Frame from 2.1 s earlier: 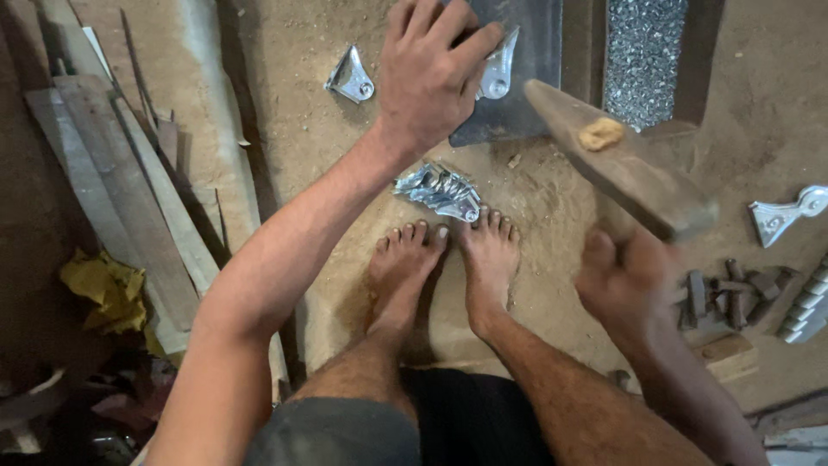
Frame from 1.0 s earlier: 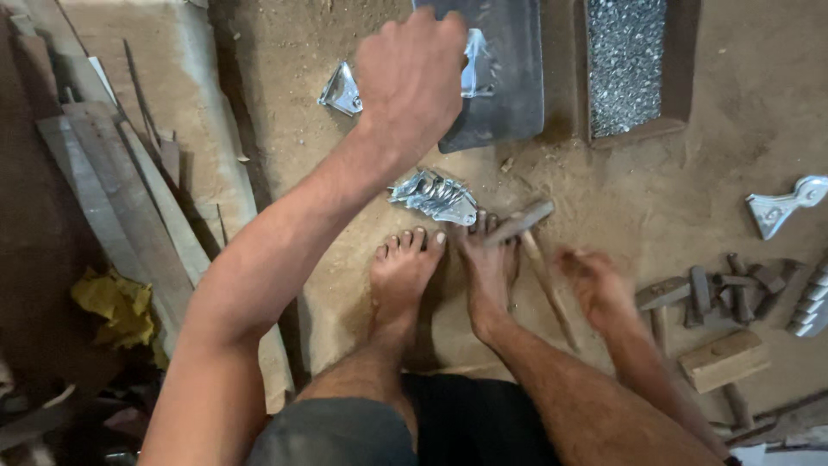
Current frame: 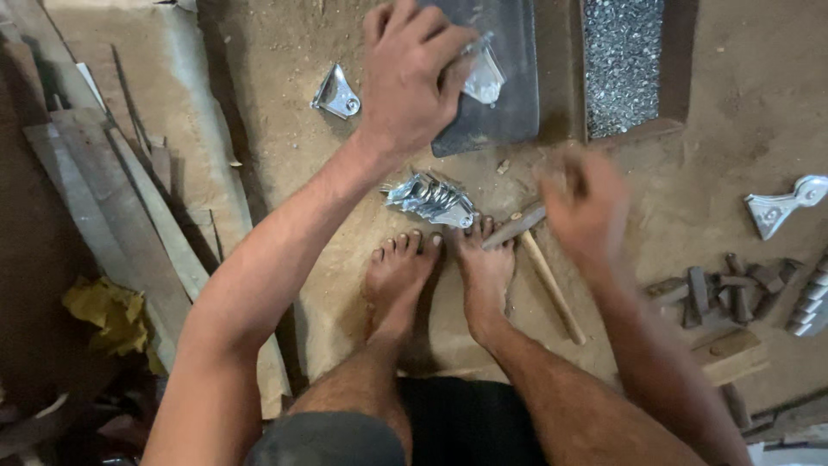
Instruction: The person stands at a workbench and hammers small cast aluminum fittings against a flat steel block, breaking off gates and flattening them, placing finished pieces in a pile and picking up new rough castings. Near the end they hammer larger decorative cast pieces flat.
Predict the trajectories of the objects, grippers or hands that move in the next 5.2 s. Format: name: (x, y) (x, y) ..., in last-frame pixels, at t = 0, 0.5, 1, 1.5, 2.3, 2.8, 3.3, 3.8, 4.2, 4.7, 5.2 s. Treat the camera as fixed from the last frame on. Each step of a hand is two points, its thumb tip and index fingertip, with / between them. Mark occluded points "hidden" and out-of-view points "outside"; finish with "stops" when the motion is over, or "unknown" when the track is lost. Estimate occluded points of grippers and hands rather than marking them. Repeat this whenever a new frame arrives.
wooden-handled hammer: (537, 258) (571, 236) (592, 203) (596, 211) (525, 266) (525, 266) (525, 266) (535, 263) (583, 190) (577, 189) (673, 188)
shiny triangular metal fitting: (481, 74) (488, 91) (491, 89) (486, 66) (465, 224) hidden hidden hidden hidden hidden hidden
shiny triangular metal fitting: (336, 93) (336, 93) (336, 93) (336, 93) (336, 93) (336, 93) (341, 88) (482, 76) (486, 87) (486, 88) (482, 70)
left hand: (470, 60)/(473, 38) (467, 76)/(485, 54) (473, 84)/(489, 53) (468, 51)/(481, 28) (455, 223)/(453, 212) (354, 124)/(344, 64) (342, 106)/(346, 61) (478, 56)/(480, 31) (467, 77)/(487, 53) (468, 77)/(488, 50) (465, 60)/(481, 35)
right hand: (536, 181)/(555, 165) (573, 280)/(589, 254) (569, 218)/(587, 208) (584, 246)/(601, 224) (549, 272)/(548, 267) (561, 247)/(559, 243) (490, 111)/(497, 101) (534, 284)/(548, 265) (586, 256)/(593, 238) (562, 215)/(577, 213) (597, 236)/(610, 209)

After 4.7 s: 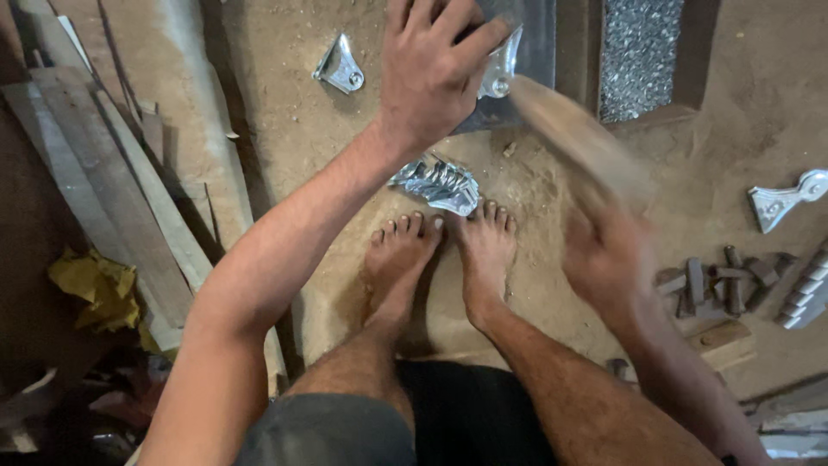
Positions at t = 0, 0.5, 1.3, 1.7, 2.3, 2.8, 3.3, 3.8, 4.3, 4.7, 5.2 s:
wooden-handled hammer: (586, 175) (688, 177) (526, 241) (526, 241) (526, 241) (523, 236) (583, 183) (555, 156) (576, 199) (716, 310) (532, 259)
shiny triangular metal fitting: (499, 65) (496, 46) (477, 53) (481, 42) (482, 36) (490, 78) (490, 88) (488, 89) (489, 87) (488, 57) (458, 34)
left hand: (479, 54)/(502, 25) (475, 35)/(495, 8) (453, 48)/(503, 14) (471, 27)/outside (477, 15)/outside (485, 68)/(488, 40) (467, 76)/(492, 52) (473, 78)/(493, 44) (469, 71)/(490, 45) (471, 43)/(490, 13) (472, 37)/(460, 42)
right hand: (567, 202)/(582, 200) (603, 225)/(617, 197) (592, 226)/(590, 220) (509, 119)/(531, 105) (493, 116)/(505, 93) (528, 255)/(544, 244) (581, 246)/(590, 237) (571, 226)/(582, 227) (577, 224)/(599, 222) (571, 215)/(594, 206) (534, 288)/(546, 280)

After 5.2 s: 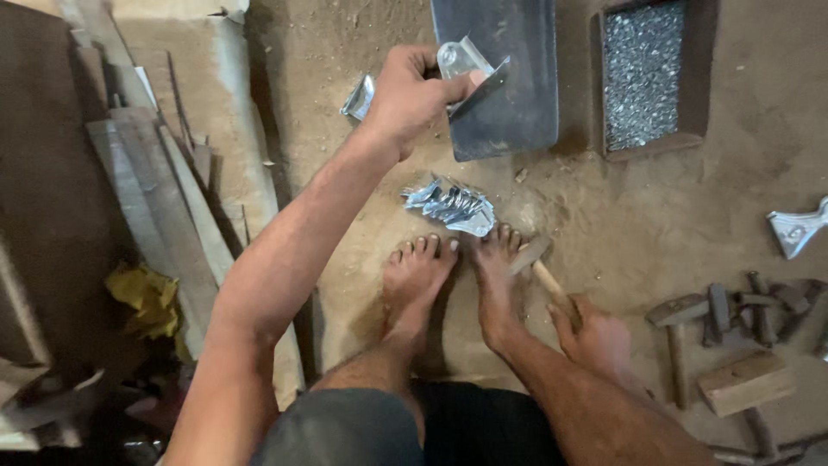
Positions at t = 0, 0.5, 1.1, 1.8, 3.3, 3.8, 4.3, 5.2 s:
wooden-handled hammer: (547, 281) (544, 266) (544, 266) (544, 266) (544, 266) (538, 271) (598, 239) (625, 199)
shiny triangular metal fitting: (471, 73) (488, 228) hidden hidden hidden hidden hidden hidden
shiny triangular metal fitting: (360, 98) (360, 98) (364, 103) (395, 109) (430, 198) (488, 68) (507, 91) (506, 94)
shiny triangular metal fitting: hidden hidden hidden (380, 111) hidden (360, 84) stops
left hand: (484, 75)/(474, 80) (476, 227)/(475, 216) (357, 112)/(374, 65) (397, 137)/(384, 85) (430, 212)/(445, 169) (454, 92)/(502, 48) (504, 75)/(504, 57) (498, 81)/(514, 54)
right hand: (552, 313)/(564, 306) (625, 124)/(644, 100) (688, 77)/(683, 79) (500, 127)/(507, 98) (447, 217)/(439, 180) (538, 282)/(560, 272) (595, 286)/(610, 268) (591, 226)/(611, 222)

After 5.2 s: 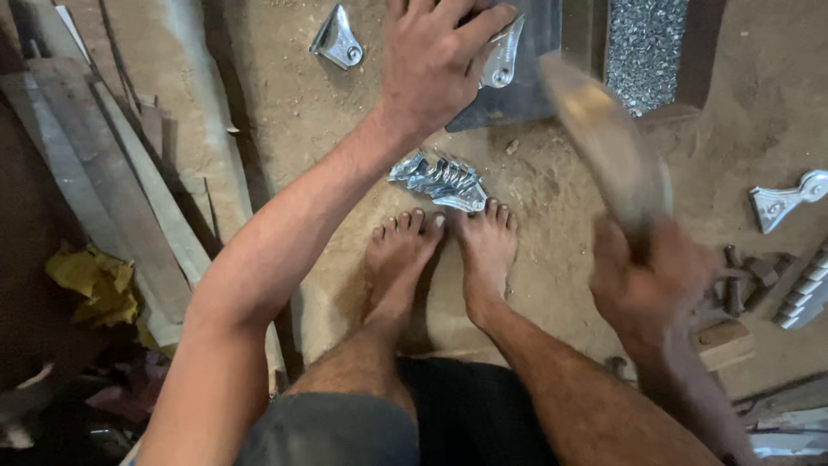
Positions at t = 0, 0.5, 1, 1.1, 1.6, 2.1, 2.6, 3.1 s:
wooden-handled hammer: (621, 175) (542, 118) (529, 246) (529, 246) (529, 246) (574, 226) (611, 189) (619, 195)
left hand: (490, 40)/(510, 8) (497, 32)/(511, 3) (471, 46)/(507, 21) (483, 47)/(502, 26) (485, 29)/(488, 2) (478, 52)/(497, 24) (480, 58)/(499, 25) (479, 34)/(496, 9)
right hand: (581, 202)/(600, 197) (552, 184)/(567, 185) (592, 228)/(592, 215) (585, 220)/(589, 209) (532, 154)/(547, 137) (573, 274)/(587, 254) (581, 219)/(596, 202) (578, 213)/(601, 210)

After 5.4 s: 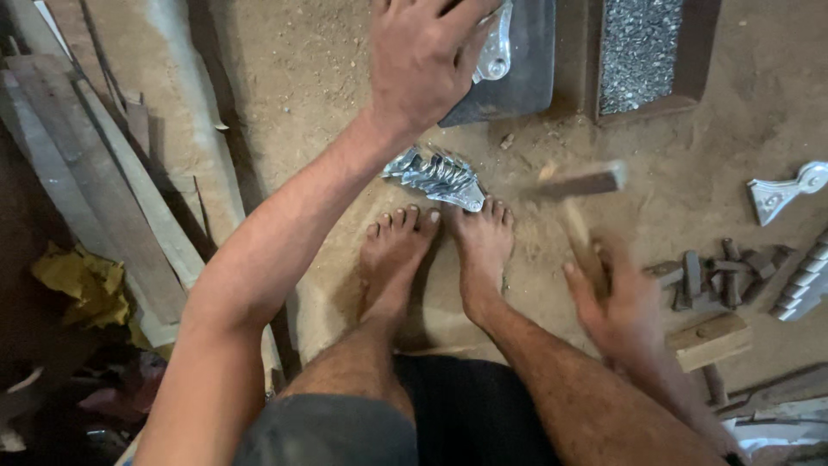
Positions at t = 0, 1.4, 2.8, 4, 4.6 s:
wooden-handled hammer: (577, 223) (552, 218) (522, 231) (607, 168) (606, 189)
right hand: (574, 271)/(590, 244) (550, 243)/(562, 243) (498, 98)/(518, 66) (585, 218)/(597, 219) (587, 218)/(604, 217)

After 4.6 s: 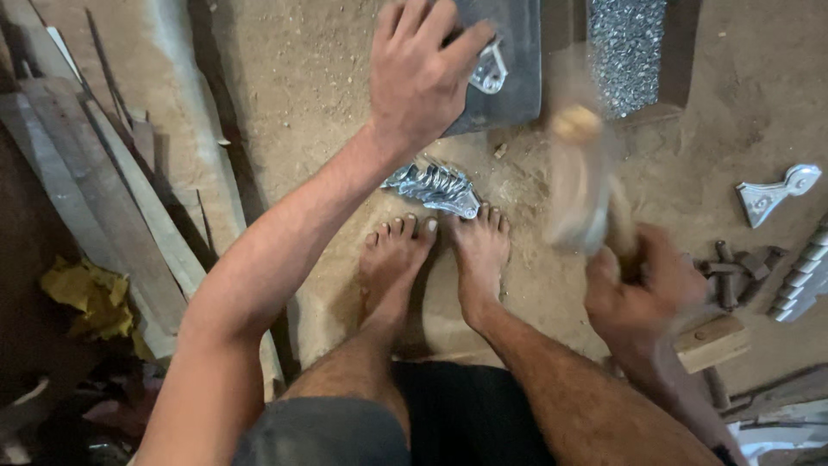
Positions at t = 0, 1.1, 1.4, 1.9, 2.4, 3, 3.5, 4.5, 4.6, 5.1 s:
wooden-handled hammer: (598, 194) (577, 240) (577, 240) (577, 240) (577, 240) (577, 240) (577, 240) hidden hidden hidden
shiny triangular metal fitting: (488, 67) (467, 204) hidden hidden hidden hidden hidden hidden hidden hidden
nested stack of shiny metal fittings: (433, 186) (433, 186) (433, 185) (449, 188) (497, 40) (494, 6) outside (88, 409) (87, 400) (77, 397)
left hand: (468, 53)/(485, 27) (467, 214)/(459, 192) (408, 202)/(388, 151) (425, 195)/(434, 153) outside (526, 49)/outside (489, 18)/outside (126, 390)/(66, 376) (126, 385)/(58, 374) (157, 378)/outside
right hand: (580, 223)/(596, 222) (505, 230)/(523, 192) (474, 199)/(464, 151) (472, 199)/(468, 149) (486, 91)/outside (470, 84)/outside (507, 111)/(550, 48) (498, 127)/(494, 97) (505, 128)/(501, 99) (495, 146)/(492, 119)

